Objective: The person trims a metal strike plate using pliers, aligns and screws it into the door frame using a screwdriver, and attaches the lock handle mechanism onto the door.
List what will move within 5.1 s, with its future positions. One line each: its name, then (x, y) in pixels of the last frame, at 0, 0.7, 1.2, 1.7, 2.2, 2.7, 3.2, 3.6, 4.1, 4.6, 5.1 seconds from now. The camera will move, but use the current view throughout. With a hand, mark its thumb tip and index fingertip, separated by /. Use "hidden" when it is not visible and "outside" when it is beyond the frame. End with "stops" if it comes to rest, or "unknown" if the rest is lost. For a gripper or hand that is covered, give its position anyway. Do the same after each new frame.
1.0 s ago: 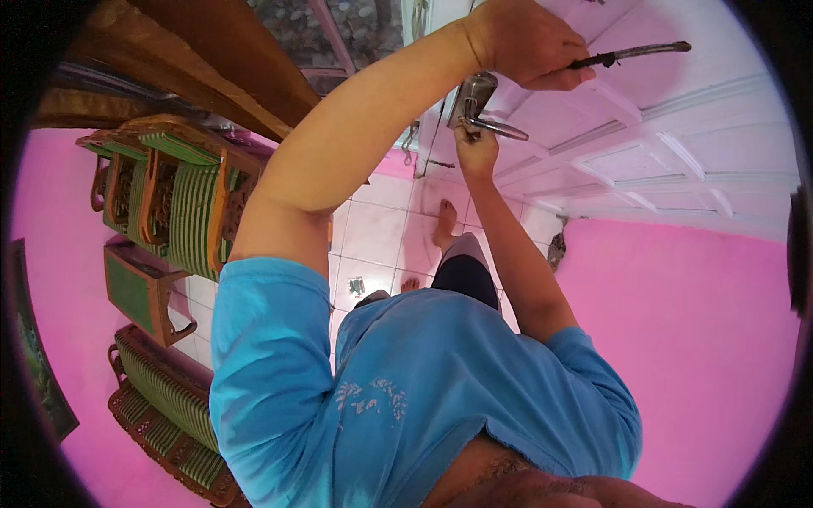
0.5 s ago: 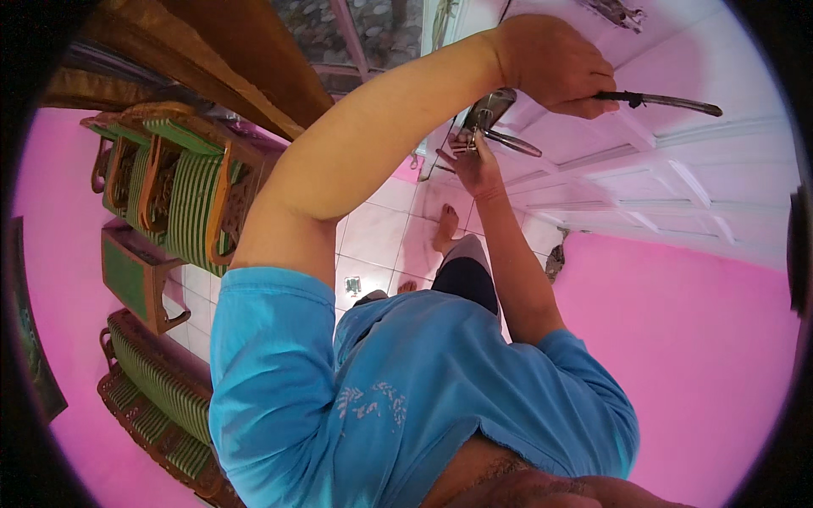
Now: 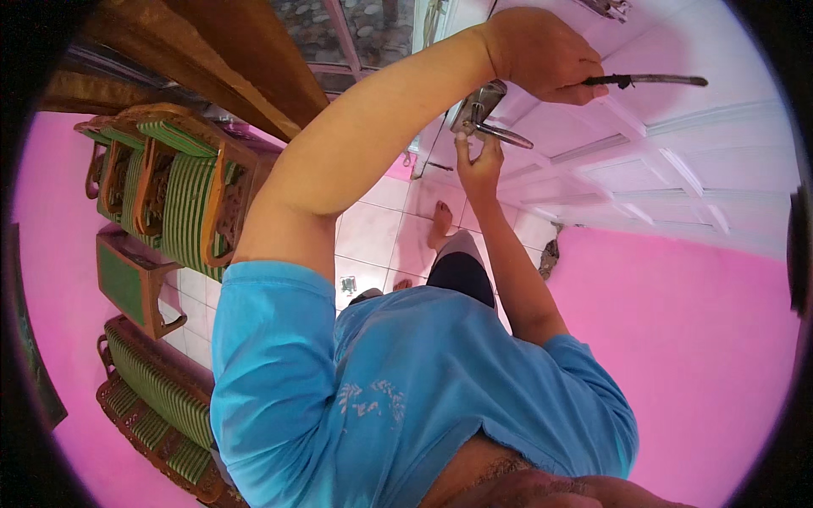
black-handled screwdriver: (612, 80) (317, 271) (340, 361) (325, 321) (328, 335) (327, 341) (329, 341) (326, 335) (326, 333) (328, 340) (323, 334)
metal door lever handle: (503, 133) (489, 113) (489, 112) (489, 108) (499, 120) (510, 131) (510, 131) (510, 131) (510, 131) (510, 131) (486, 120)
left hand: (597, 92)/(581, 76) (313, 267)/(315, 271) (340, 353)/(349, 363) (325, 316)/(328, 318) (325, 326)/(334, 335) (325, 333)/(334, 342) (327, 331)/(337, 340) (325, 330)/(335, 339) stops
right hand: (462, 139)/(473, 137) (465, 119)/(487, 135) (469, 113)/(486, 127) (472, 113)/(497, 123) (473, 129)/(491, 113) (468, 118)/(470, 120) (475, 112)/(466, 116) (471, 117)/(465, 127) (475, 114)/(468, 120) (471, 136)/(480, 136) (466, 117)/(486, 126)

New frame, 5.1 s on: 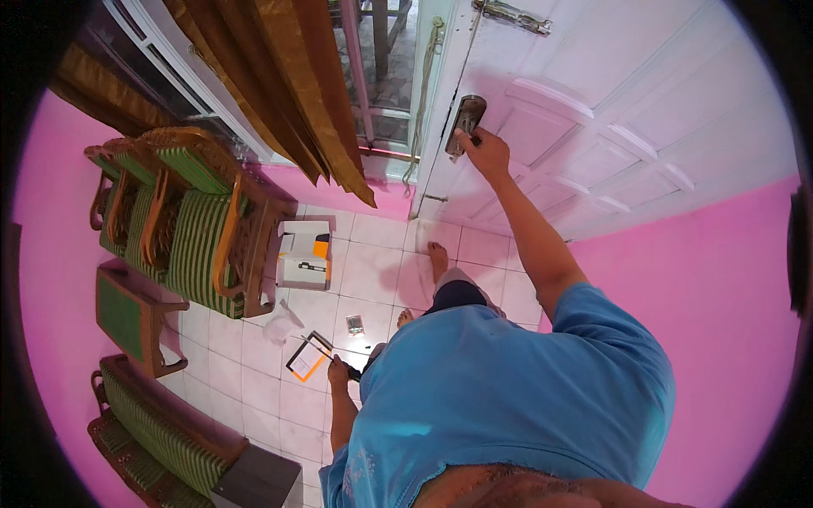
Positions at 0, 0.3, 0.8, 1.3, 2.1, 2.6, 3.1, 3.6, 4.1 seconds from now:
black-handled screwdriver: (335, 361) (336, 354) (339, 356) (348, 359) (343, 361) (355, 377) (376, 376) (367, 385) (377, 303)
left hand: (335, 351)/(342, 363) (337, 346)/(344, 358) (339, 347)/(347, 358) (349, 352)/(352, 360) (344, 355)/(350, 362) (358, 371)/(364, 380) (389, 376)/(381, 376) (381, 392)/(373, 393) (380, 302)/(378, 310)
right hand: (459, 133)/(475, 141) (465, 130)/(474, 138) (460, 132)/(475, 140) (463, 132)/(478, 140) (467, 171)/(473, 150) (493, 314)/(496, 309) (473, 369)/(473, 364) (471, 372)/(476, 374) (442, 351)/(446, 348)

